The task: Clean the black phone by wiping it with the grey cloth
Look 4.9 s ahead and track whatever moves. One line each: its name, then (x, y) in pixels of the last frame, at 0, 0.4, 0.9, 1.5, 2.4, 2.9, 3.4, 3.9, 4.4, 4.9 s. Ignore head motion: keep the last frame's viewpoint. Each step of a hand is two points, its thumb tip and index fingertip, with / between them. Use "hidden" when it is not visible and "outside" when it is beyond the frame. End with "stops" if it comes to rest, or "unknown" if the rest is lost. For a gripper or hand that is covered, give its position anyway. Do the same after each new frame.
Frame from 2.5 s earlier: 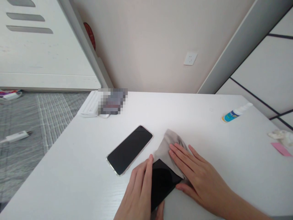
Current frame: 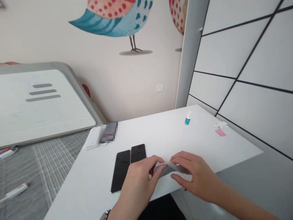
grey cloth: (168, 169) (173, 179) (166, 131) (166, 131) (167, 157) stops
small blue and white spray bottle: (188, 119) (188, 119) (188, 119) (188, 119) (188, 119) (184, 124) (186, 150) (181, 151) (183, 148) (192, 118)
left hand: (162, 165)/(164, 169) (160, 167)/(156, 170) (154, 141)/(152, 141) (153, 135)/(150, 134) (148, 172)/(149, 147) unknown
right hand: (173, 173)/(170, 167) (183, 166)/(187, 164) (182, 135)/(184, 136) (183, 129)/(185, 130) (180, 147)/(179, 137) (178, 119)/(177, 116) (179, 144)/(174, 141) (176, 154)/(175, 151) (178, 154)/(176, 149) (188, 119)/(189, 115)

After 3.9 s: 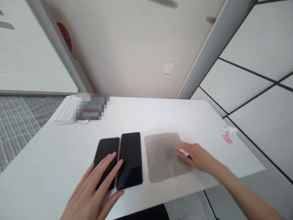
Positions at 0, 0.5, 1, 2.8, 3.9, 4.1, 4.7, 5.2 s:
black phone: (130, 159) (130, 159) (130, 159) (130, 159) (154, 163) (153, 162) (152, 161) (154, 155)
grey cloth: (167, 156) (167, 156) (167, 156) (175, 152) (191, 133) (189, 133) (181, 134) (150, 174)
small blue and white spray bottle: (187, 154) (190, 151) (205, 116) stops
left hand: (120, 192)/(120, 165) (120, 191)/(119, 164) (123, 189)/(127, 164) (132, 193)/(131, 165) (144, 191)/(153, 170) (145, 189)/(140, 163) (142, 185)/(132, 163) (135, 192)/(131, 163)
right hand: (177, 155)/(175, 149) (179, 154)/(177, 147) (198, 116)/(200, 111) (181, 138)/(180, 141) (203, 129)/(202, 124) unknown

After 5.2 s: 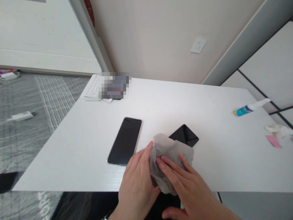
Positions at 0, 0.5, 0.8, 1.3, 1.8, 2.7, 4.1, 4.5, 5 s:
black phone: (178, 142) (172, 152) (183, 139) (174, 148) (183, 140) (184, 140) (187, 138) (170, 151) (186, 139)
grey cloth: (169, 159) (185, 133) (169, 152) (193, 135) (173, 158) (177, 159) (171, 147) (191, 149) (169, 151)
left hand: (153, 171)/(151, 145) (160, 170)/(155, 146) (158, 171)/(154, 146) (163, 167)/(155, 145) (155, 167)/(155, 146) (156, 167)/(155, 146) (160, 166)/(154, 144) (164, 166)/(157, 144) (157, 166)/(154, 144)
right hand: (159, 217)/(160, 164) (180, 155)/(187, 127) (153, 209)/(159, 152) (181, 158)/(191, 127) outside/(171, 161) (171, 218)/(179, 157) (146, 196)/(158, 146) (185, 176)/(195, 142) (148, 199)/(159, 154)

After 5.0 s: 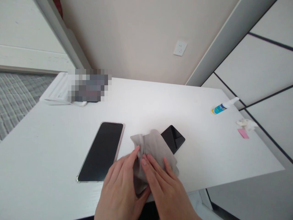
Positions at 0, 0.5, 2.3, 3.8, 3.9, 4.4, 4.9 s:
black phone: (170, 141) (158, 155) hidden (169, 140) (169, 140) (152, 155) (153, 156)
grey cloth: (153, 156) (171, 132) (154, 150) (153, 151) (157, 160) (163, 136) (171, 141)
left hand: (141, 174)/(137, 150) (147, 172)/(139, 151) unknown
right hand: (130, 216)/(142, 161) (156, 157)/(170, 128) (138, 181)/(141, 153) (136, 188)/(139, 155) (148, 192)/(147, 164) (142, 171)/(153, 134) (167, 166)/(176, 131)

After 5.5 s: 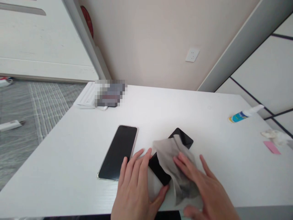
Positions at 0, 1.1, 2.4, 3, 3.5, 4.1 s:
black phone: (170, 155) (183, 144) (183, 140) (187, 140) (181, 140) (182, 144)
grey cloth: (178, 166) (163, 156) (166, 154) (169, 163) (169, 168) (165, 157)
right hand: (179, 205)/(183, 155) (157, 189)/(157, 156) (160, 191)/(165, 148) (167, 187)/(167, 156) (169, 188)/(170, 157) (163, 184)/(158, 157)

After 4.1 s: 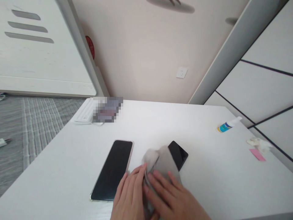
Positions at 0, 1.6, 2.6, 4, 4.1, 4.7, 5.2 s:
black phone: (176, 156) (161, 175) (177, 160) (165, 181) stops
grey cloth: (160, 171) (181, 162) (159, 189) (176, 155) stops
left hand: (147, 195)/(145, 170) (152, 191)/(146, 172) (144, 203)/(157, 192) (149, 197)/(158, 183) (148, 197)/(159, 180) (147, 198)/(159, 182) (147, 199)/(158, 187)
right hand: (159, 202)/(153, 171) (175, 194)/(180, 157) outside/(155, 195) (178, 200)/(177, 152) (179, 197)/(179, 150) (177, 196)/(177, 152) (175, 194)/(174, 157)

